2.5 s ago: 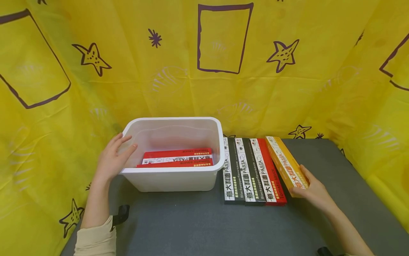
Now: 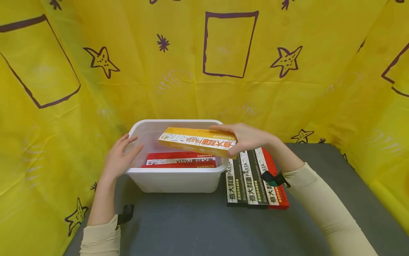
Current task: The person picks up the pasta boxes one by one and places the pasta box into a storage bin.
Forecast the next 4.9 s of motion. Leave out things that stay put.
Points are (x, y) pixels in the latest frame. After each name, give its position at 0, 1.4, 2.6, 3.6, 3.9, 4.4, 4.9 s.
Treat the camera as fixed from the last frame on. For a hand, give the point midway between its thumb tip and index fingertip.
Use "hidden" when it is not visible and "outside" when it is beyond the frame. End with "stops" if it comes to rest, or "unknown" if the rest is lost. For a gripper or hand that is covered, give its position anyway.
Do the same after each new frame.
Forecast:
yellow pasta box: (198, 141) (182, 153) stops
right hand: (216, 140) (202, 138) (244, 154) (266, 176) (271, 180) (272, 187) (273, 191)

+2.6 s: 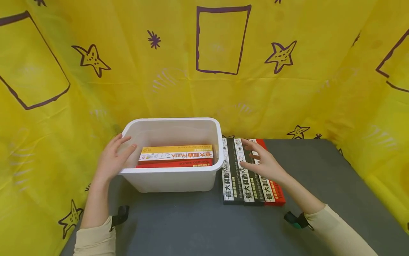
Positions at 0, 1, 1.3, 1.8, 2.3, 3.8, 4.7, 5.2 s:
red pasta box: (270, 185) (270, 185) (270, 185) (264, 168) (263, 168) (265, 168) (265, 155) (260, 143)
right hand: (239, 152) (262, 173) (266, 178) (268, 184) (269, 188) (273, 186) (274, 172) (270, 161)

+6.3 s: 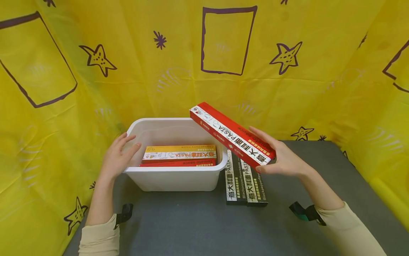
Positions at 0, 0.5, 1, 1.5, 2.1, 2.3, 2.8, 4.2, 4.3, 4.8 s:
red pasta box: (232, 135) (212, 139) (196, 146) (185, 152) (176, 162) stops
right hand: (251, 148) (232, 140) (213, 144) (197, 139) (198, 140) (207, 141) (229, 146) (254, 170) (254, 172) (253, 178)

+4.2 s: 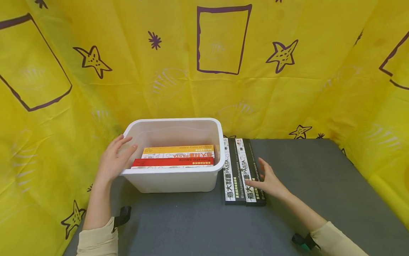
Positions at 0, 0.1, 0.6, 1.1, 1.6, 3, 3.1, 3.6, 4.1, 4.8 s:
black pasta box: (250, 171) (250, 171) (250, 171) (247, 168) hidden (249, 166) (249, 166) (251, 166) (255, 163) (256, 151)
right hand: (252, 170) (252, 171) (251, 178) (250, 184) unknown

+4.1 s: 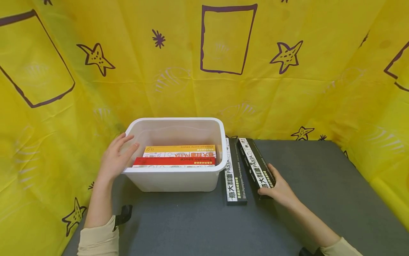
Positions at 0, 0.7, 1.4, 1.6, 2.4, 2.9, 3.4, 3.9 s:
black pasta box: (257, 164) (259, 152) (244, 137) (236, 136) (207, 137) (191, 143) (179, 146) (179, 146)
right hand: (263, 178) (268, 164) (262, 150) (256, 146) (225, 131) (199, 134) (195, 129) (211, 124)

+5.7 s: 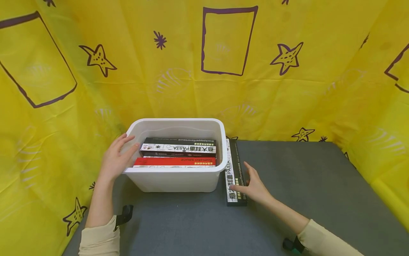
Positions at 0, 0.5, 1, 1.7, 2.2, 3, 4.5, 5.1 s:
black pasta box: (235, 171) (235, 171) (234, 169) (234, 169) (234, 169) (238, 167) (252, 147) (245, 138)
right hand: (236, 175) (235, 180) (233, 184) (233, 188) (232, 187) (240, 185) (261, 163) (260, 152)

